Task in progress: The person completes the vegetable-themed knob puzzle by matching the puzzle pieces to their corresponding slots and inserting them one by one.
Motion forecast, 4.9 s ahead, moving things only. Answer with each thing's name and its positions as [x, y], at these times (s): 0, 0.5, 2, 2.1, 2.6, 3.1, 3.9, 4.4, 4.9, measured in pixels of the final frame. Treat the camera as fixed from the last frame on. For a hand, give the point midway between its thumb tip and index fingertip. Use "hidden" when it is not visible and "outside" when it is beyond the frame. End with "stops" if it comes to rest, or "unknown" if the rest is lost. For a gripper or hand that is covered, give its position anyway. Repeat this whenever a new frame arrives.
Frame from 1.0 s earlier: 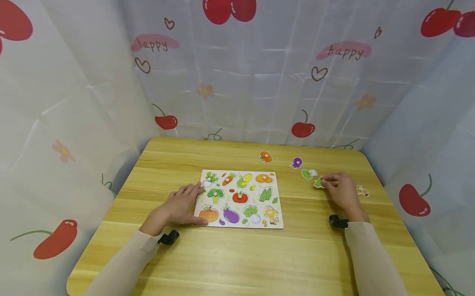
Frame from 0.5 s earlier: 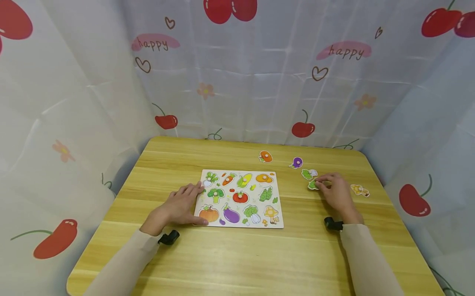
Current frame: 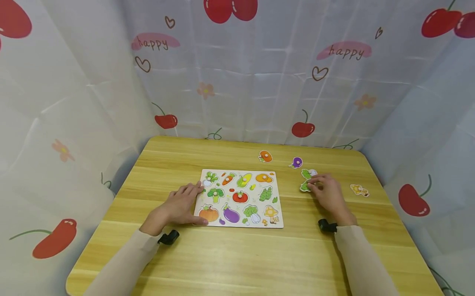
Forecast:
green pea pod puzzle piece: [306, 187] [299, 188] [268, 195] stops
right hand: [311, 185] [303, 185] [273, 193] [272, 193] [267, 194] [266, 194] [266, 194] [265, 194] [268, 185]

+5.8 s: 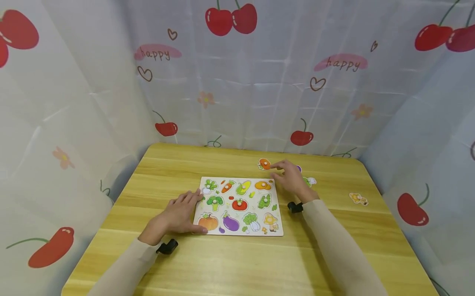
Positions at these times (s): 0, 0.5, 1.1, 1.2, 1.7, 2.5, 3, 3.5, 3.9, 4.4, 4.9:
orange pumpkin puzzle piece: [265, 164] [265, 164] [264, 166] [264, 166] [264, 166] [259, 173] [257, 181] [245, 191] [233, 203] [215, 216] [207, 221]
right hand: [272, 171] [267, 164] [267, 164] [266, 165] [269, 166] [263, 174] [260, 183] [249, 193] [234, 205] [218, 216] [210, 220]

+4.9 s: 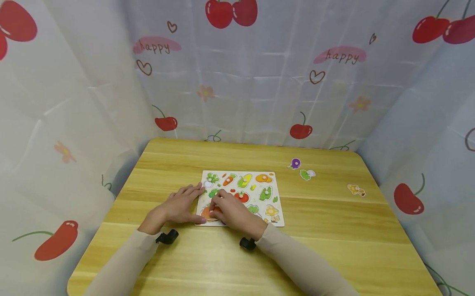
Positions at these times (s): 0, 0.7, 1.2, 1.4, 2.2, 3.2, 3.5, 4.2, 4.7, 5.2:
purple eggplant puzzle piece: [295, 164] [295, 164] [295, 164] [295, 164] [295, 164] [295, 164] [295, 164] [295, 164] [290, 169] [287, 171]
right hand: [212, 213] [210, 214] [210, 215] [211, 215] [221, 209] [259, 183] [274, 176] [294, 166] [294, 169] [291, 171]

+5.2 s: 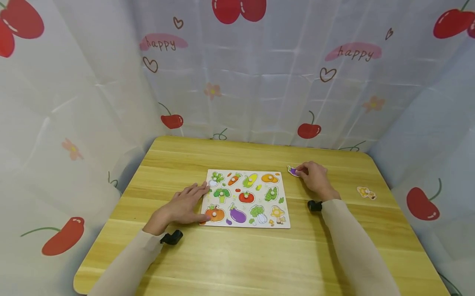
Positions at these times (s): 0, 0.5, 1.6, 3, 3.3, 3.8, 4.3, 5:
purple eggplant puzzle piece: [294, 172] [291, 173] [265, 192] [237, 213] stops
right hand: [298, 171] [295, 174] [268, 194] [239, 214] stops

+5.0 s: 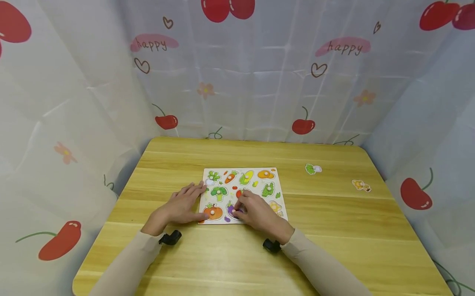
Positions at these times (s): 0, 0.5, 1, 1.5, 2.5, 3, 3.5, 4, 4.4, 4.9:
right hand: [236, 213] [240, 211] [253, 201] [274, 186] [315, 169] stops

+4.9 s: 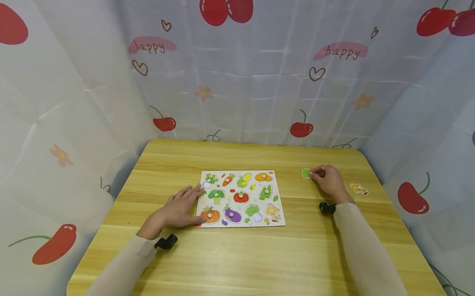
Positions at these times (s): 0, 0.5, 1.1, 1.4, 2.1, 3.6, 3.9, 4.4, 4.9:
green and white cabbage puzzle piece: [309, 173] [306, 175] [299, 179] [293, 182] [279, 193] [253, 211] stops
right hand: [312, 173] [310, 175] [304, 180] [298, 184] [284, 196] [258, 213] [257, 214] [258, 215] [266, 208]

